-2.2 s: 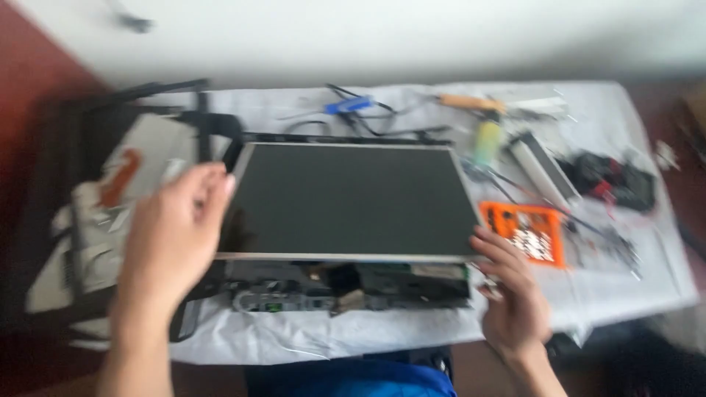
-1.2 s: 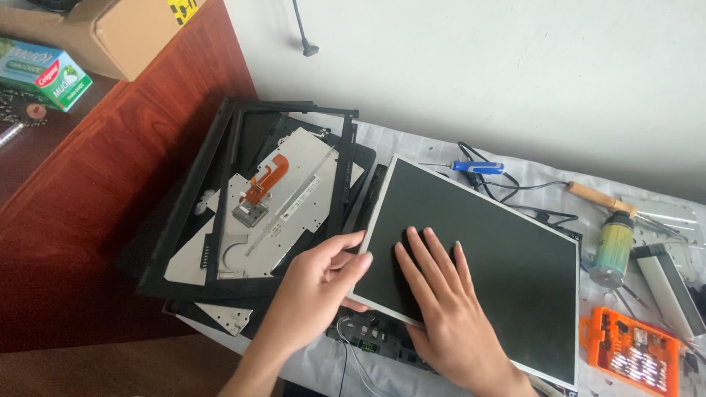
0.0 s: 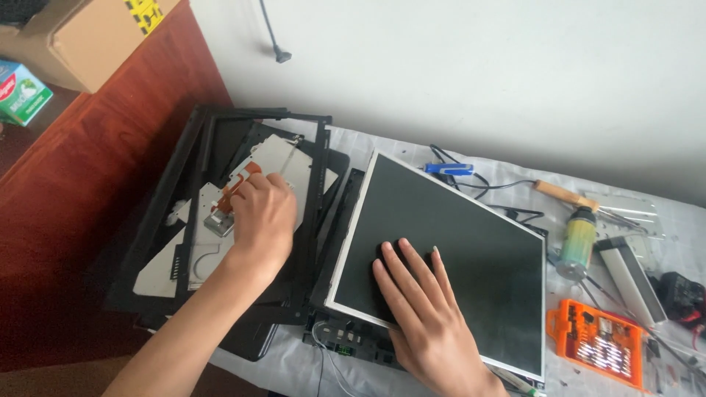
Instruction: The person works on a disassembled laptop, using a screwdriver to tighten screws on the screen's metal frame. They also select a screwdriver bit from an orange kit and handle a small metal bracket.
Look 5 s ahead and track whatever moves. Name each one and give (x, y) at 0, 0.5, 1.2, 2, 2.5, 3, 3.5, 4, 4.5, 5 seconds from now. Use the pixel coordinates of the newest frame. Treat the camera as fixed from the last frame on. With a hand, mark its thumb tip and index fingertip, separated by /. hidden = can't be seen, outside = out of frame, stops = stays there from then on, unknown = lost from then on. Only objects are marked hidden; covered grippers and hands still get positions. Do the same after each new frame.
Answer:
silver-edged LCD screen panel: (443, 265) (479, 259) (436, 239) (427, 195) (476, 257) (431, 325) (468, 375) (403, 390) (399, 383) (399, 383)
left hand: (262, 202)/(266, 196) (418, 336)/(428, 221) (371, 215)/(354, 175) (329, 189)/(325, 133) (333, 282)/(326, 153) (350, 373)/(377, 315) (397, 384)/outside outside (296, 258)/(290, 254) (249, 224)/(261, 198)
right hand: (398, 314)/(376, 267) (486, 318)/(438, 270) (572, 296)/(575, 266) (657, 295)/(618, 269) outside/(649, 382) outside/(545, 376) outside outside outside (553, 375)/(524, 372)

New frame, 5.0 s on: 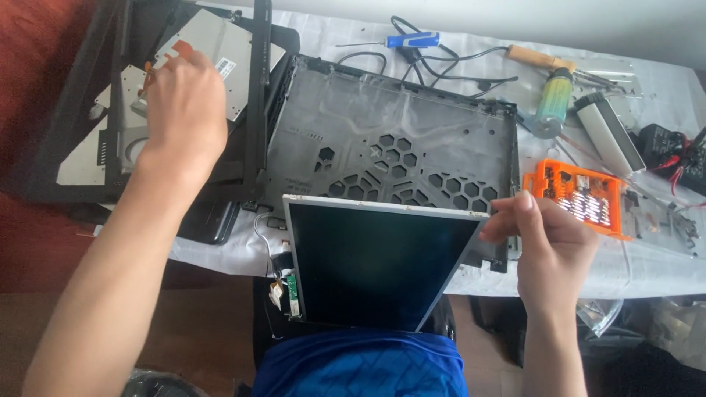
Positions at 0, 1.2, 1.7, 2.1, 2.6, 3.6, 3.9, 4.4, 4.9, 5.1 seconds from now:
thin metal bracket strip: (216, 53) (226, 72) (211, 78) (214, 84) (378, 162) (452, 190) (458, 189) (477, 183) (471, 191) (473, 190)
left hand: (186, 113)/(193, 79) (180, 128)/(198, 109) (198, 117)/(205, 94) (180, 124)/(185, 101) (319, 180)/(371, 162) (442, 204)/(444, 199) (433, 208)/(445, 199) (432, 209)/(438, 203) (416, 219)/(431, 210) (417, 216)/(431, 208)
right hand: (523, 194)/(494, 206) (521, 192)/(476, 187) (520, 187)/(480, 186) (530, 187)/(488, 186) (513, 186)/(491, 169) (505, 214)/(492, 212) (497, 216)/(489, 211) (614, 191)/(611, 179) (573, 167)/(557, 165) (563, 166)/(553, 177)

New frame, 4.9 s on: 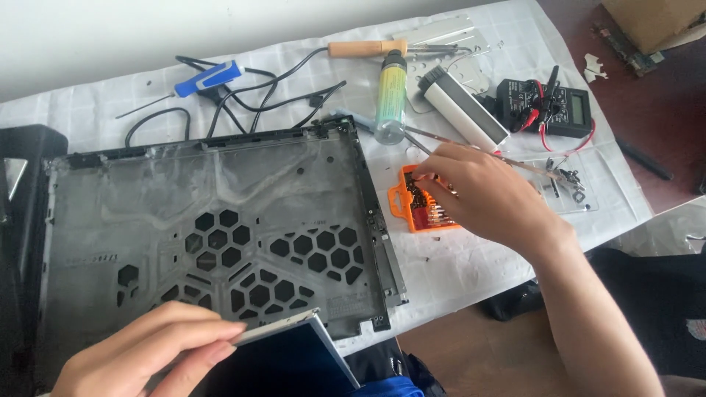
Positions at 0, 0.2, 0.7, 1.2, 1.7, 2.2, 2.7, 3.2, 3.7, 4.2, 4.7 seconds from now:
thin metal bracket strip: (245, 334) (243, 336) (233, 327) (210, 273) (117, 234) (94, 235) (101, 248) (91, 323) (99, 306) (109, 275) (51, 357)
left hand: (235, 348)/(250, 329) (234, 345)/(248, 329) (221, 340)/(233, 321) (219, 278)/(235, 265) (235, 261)/(225, 243) (220, 251)/(203, 229) (227, 247)/(221, 226) (233, 245)/(242, 240) (242, 241)/(245, 257) (220, 273)/(210, 259) (97, 360)/(86, 352)
right hand: (425, 178)/(413, 176) (417, 178)/(416, 188) (407, 175)/(407, 180) (271, 251)/(264, 259) (277, 242)/(259, 242) (251, 239)/(239, 238) (261, 241)/(243, 239) (283, 244)/(270, 230) (286, 245)/(277, 231) (287, 253)/(279, 244) (258, 291)/(249, 277)

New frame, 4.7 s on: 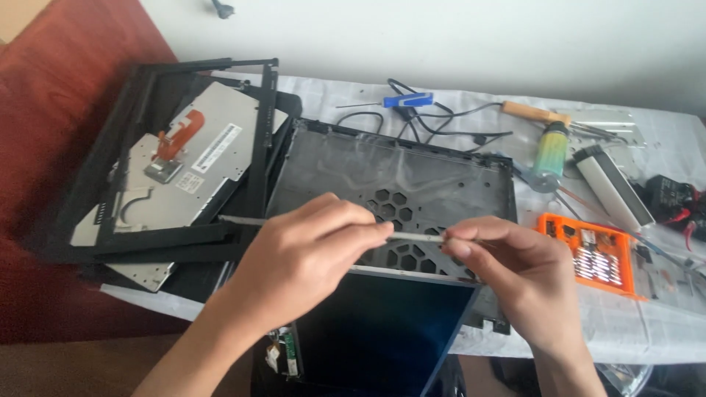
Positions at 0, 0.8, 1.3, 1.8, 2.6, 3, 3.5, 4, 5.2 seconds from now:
thin metal bracket strip: (333, 229) (376, 261) (361, 264) (362, 267) (359, 263) (367, 261) (370, 267) (371, 274) (372, 275)
blue-handled screwdriver: (398, 101) (398, 101) (421, 102) (436, 113) (465, 173) (478, 173) (488, 176) (500, 183) (524, 193)
left hand: (375, 239)/(386, 228) (397, 236)/(402, 218) (392, 102)/(405, 103) (429, 127)/(434, 110) (481, 176)/(475, 152) (495, 174)/(486, 153) (503, 182)/(497, 155) (517, 191)/(514, 158) (524, 176)/(551, 159)
right hand: (456, 247)/(452, 235) (489, 273)/(488, 267) (476, 278)/(476, 272) (480, 277)/(477, 273) (474, 272)/(470, 265) (479, 275)/(471, 268) (478, 278)/(470, 272) (475, 281)/(469, 274) (475, 283)/(468, 276)

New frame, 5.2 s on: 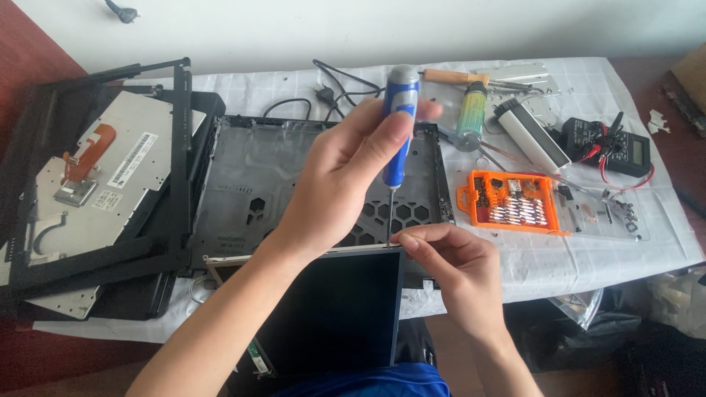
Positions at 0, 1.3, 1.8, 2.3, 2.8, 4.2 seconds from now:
blue-handled screwdriver: (397, 141) (384, 127) (359, 128) (349, 126) (365, 127) (398, 131)
left hand: (398, 125)/(432, 108) (414, 140)/(384, 58) (390, 135)/(352, 59) (378, 134)/(335, 56) (394, 138)/(357, 60) (413, 160)/(405, 64)

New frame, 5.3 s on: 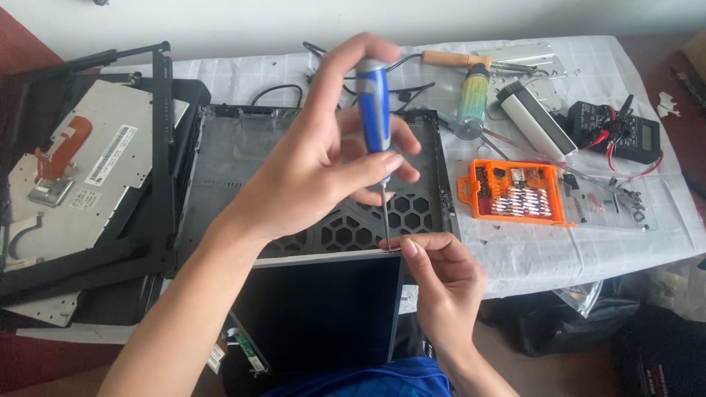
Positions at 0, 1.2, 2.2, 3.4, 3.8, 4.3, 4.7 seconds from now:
thin metal bracket strip: (300, 258) (353, 235) (322, 246) (331, 226) (254, 209) (264, 206) (264, 212)
blue-handled screwdriver: (377, 130) (405, 135) (406, 136) (379, 96) (387, 185) (387, 196) (399, 196)
left hand: (396, 161)/(394, 63) (412, 168)/(412, 59) (456, 185)/(422, 167) (424, 144)/(382, 134) (378, 201)/(385, 194) (375, 212)/(389, 184) (386, 209)/(400, 183)
right hand: (407, 244)/(403, 246) (392, 224)/(399, 215) (403, 255)/(396, 247) (395, 227)/(383, 221) (386, 214)/(373, 213) (395, 207)/(380, 209) (393, 210)/(385, 203)

